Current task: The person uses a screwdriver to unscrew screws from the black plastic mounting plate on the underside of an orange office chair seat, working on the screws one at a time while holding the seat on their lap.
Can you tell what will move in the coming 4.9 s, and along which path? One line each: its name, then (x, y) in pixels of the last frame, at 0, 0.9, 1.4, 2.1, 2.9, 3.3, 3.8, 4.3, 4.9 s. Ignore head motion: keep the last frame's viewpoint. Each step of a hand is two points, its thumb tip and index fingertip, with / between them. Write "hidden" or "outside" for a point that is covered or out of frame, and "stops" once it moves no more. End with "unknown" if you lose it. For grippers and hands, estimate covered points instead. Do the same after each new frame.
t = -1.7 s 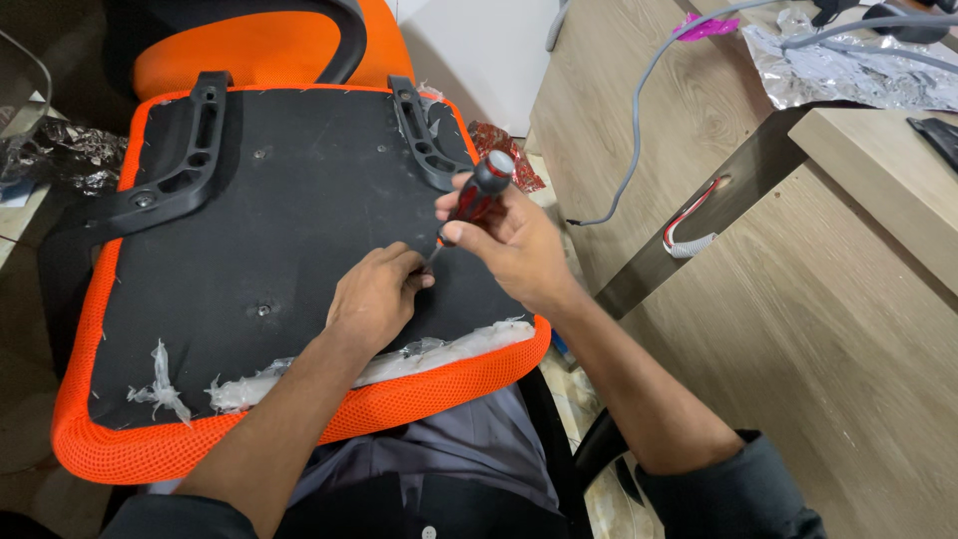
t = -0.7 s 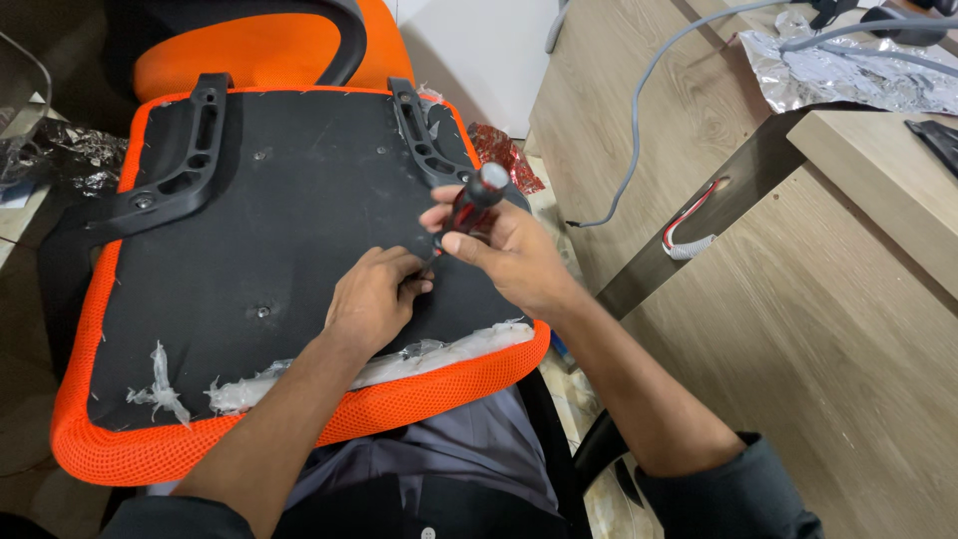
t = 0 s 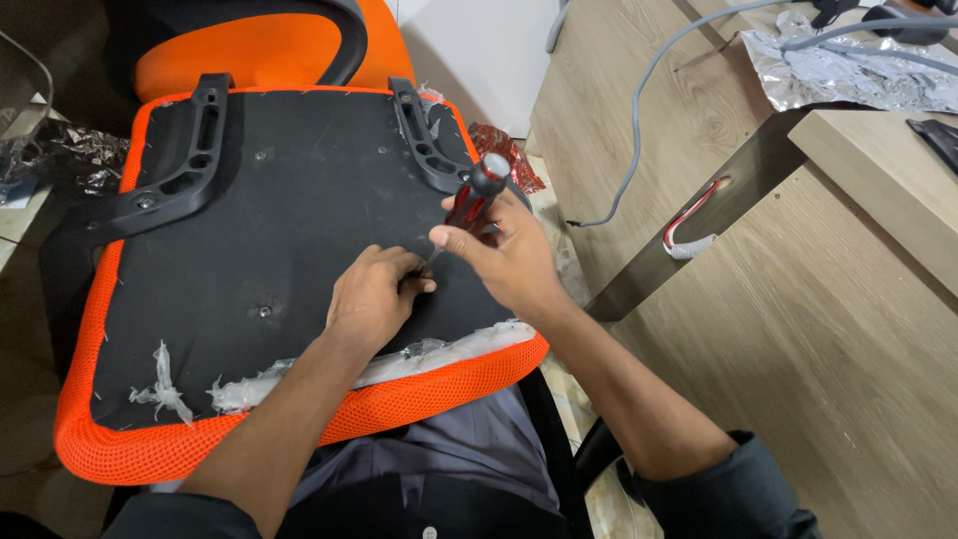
right hand: (440, 237)/(448, 207) (456, 237)/(456, 202) (459, 232)/(462, 189) (448, 238)/(455, 200) (453, 229)/(456, 187) (456, 236)/(453, 187) (458, 239)/(457, 184) (453, 231)/(463, 185) (456, 236)/(459, 175)

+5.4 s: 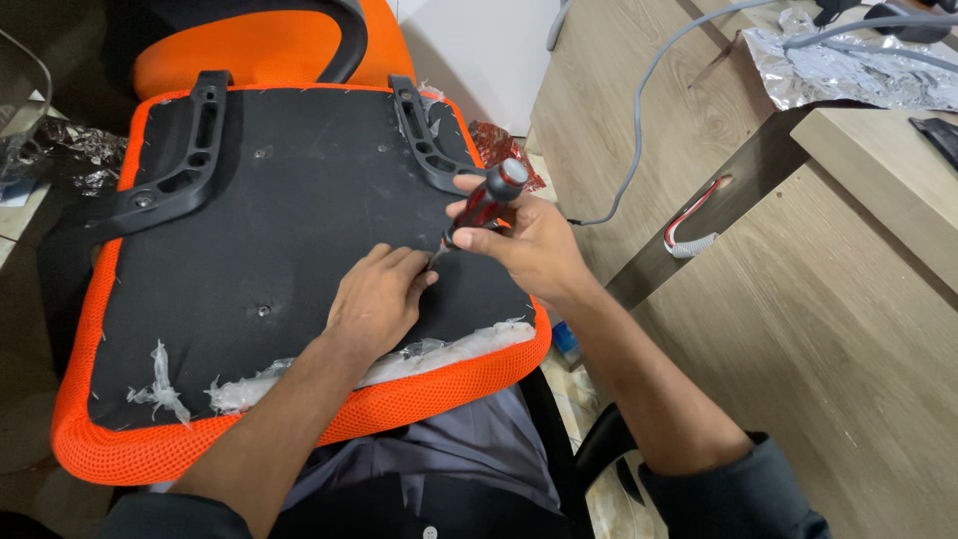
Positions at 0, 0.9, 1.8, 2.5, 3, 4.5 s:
red and black screwdriver: (479, 208) (457, 210) (473, 198) (476, 199) (480, 198) (482, 205)
right hand: (458, 238)/(456, 185) (450, 244)/(443, 203) (465, 222)/(463, 181) (464, 227)/(470, 162) (462, 225)/(475, 166) (460, 226)/(481, 179)

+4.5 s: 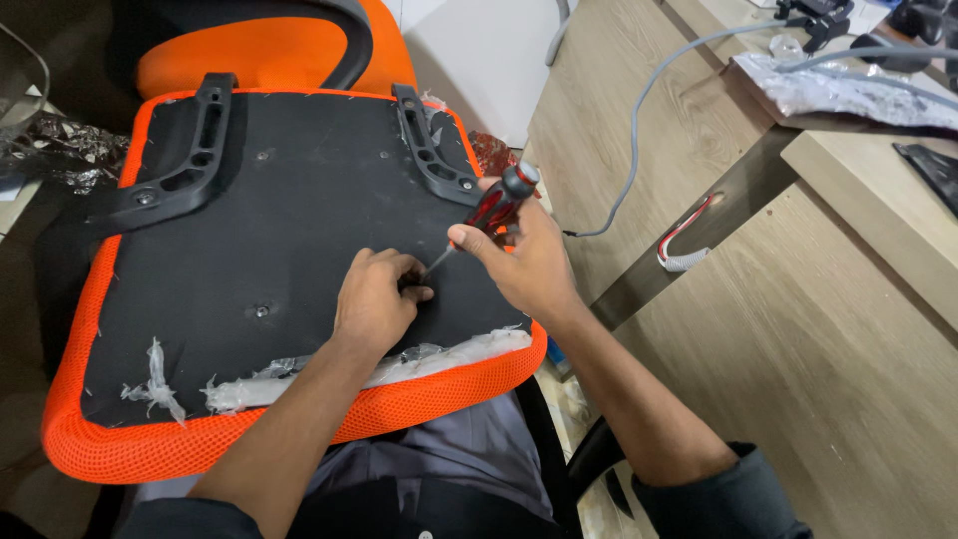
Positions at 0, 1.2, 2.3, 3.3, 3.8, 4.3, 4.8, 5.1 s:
right hand: (461, 236)/(483, 190) (467, 235)/(482, 195) (469, 243)/(483, 212) (469, 229)/(479, 197) (466, 224)/(476, 189) (462, 228)/(473, 188) stops

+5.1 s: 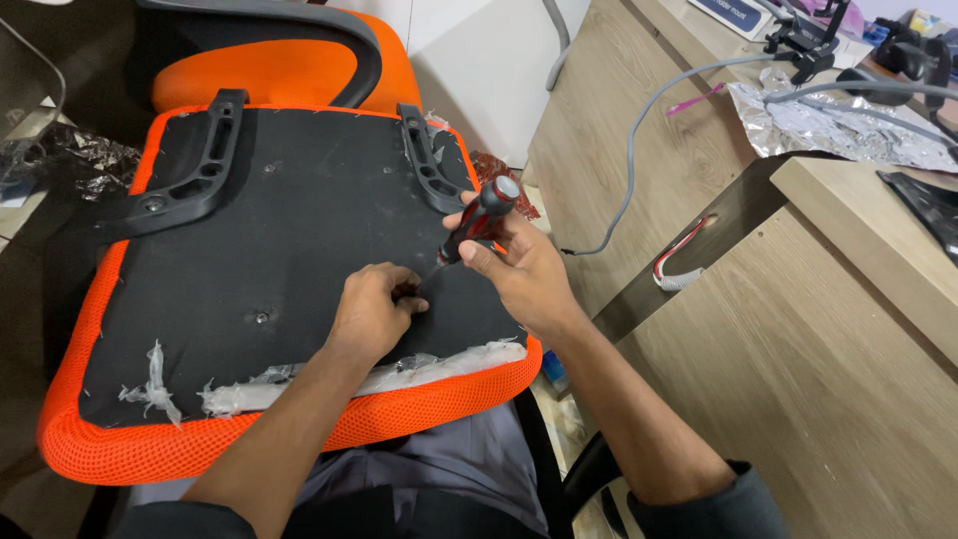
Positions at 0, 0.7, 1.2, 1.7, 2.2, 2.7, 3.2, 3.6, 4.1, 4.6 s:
right hand: (462, 250)/(466, 199) (456, 254)/(468, 209) (469, 244)/(482, 205) (465, 243)/(479, 206) (467, 243)/(485, 202) (454, 235)/(467, 196) (447, 243)/(451, 198) (452, 242)/(461, 208) (464, 236)/(468, 206) (462, 244)/(469, 201)

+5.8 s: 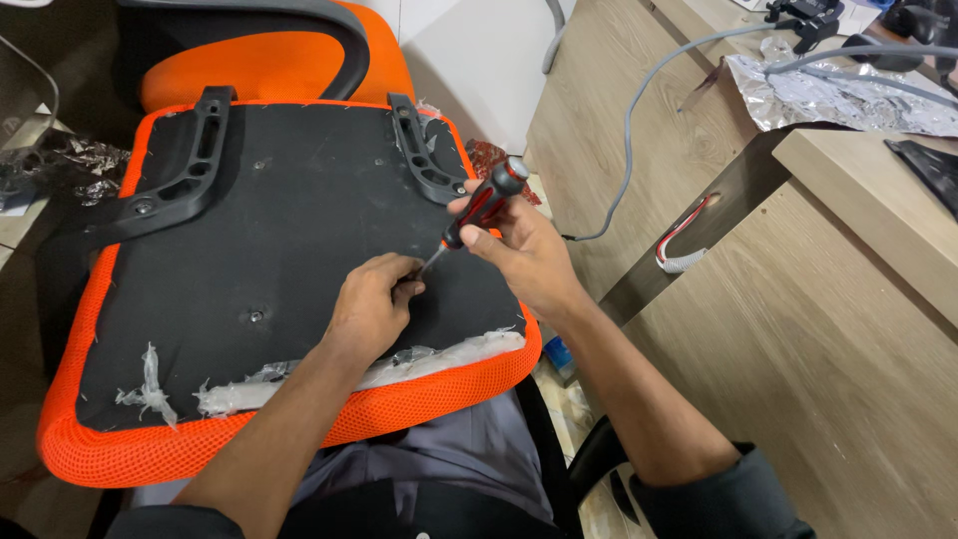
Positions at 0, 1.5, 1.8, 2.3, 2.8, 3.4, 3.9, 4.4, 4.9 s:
left hand: (413, 281)/(421, 266) (423, 288)/(415, 283) (423, 289)/(417, 278) (420, 294)/(417, 279) (417, 297)/(417, 277) (416, 302)/(410, 277) (412, 293)/(424, 271) (418, 295)/(419, 272) (410, 297)/(419, 282)
right hand: (468, 234)/(469, 189) (468, 231)/(476, 187) (474, 229)/(479, 178) (474, 230)/(483, 178) (472, 230)/(486, 172) (460, 251)/(471, 185) (482, 223)/(505, 173) (479, 228)/(500, 177) (479, 230)/(500, 181)

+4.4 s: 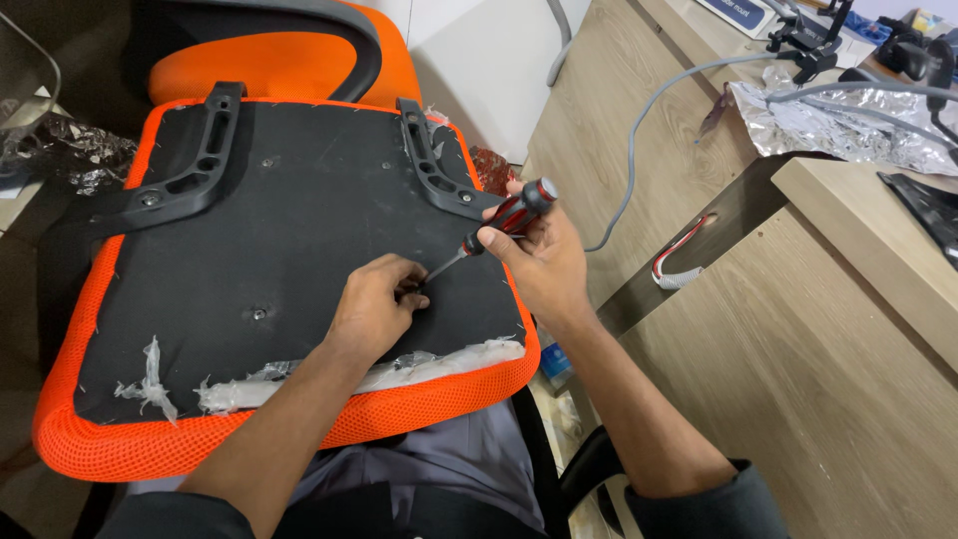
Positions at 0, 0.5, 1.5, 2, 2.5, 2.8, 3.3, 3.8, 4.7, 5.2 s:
right hand: (487, 235)/(509, 186) (486, 237)/(509, 189) (482, 237)/(505, 192) (482, 240)/(505, 189) (483, 236)/(506, 195) (481, 240)/(500, 187) (475, 235)/(501, 203) (480, 223)/(500, 192) (475, 225)/(491, 176) (470, 226)/(495, 176)

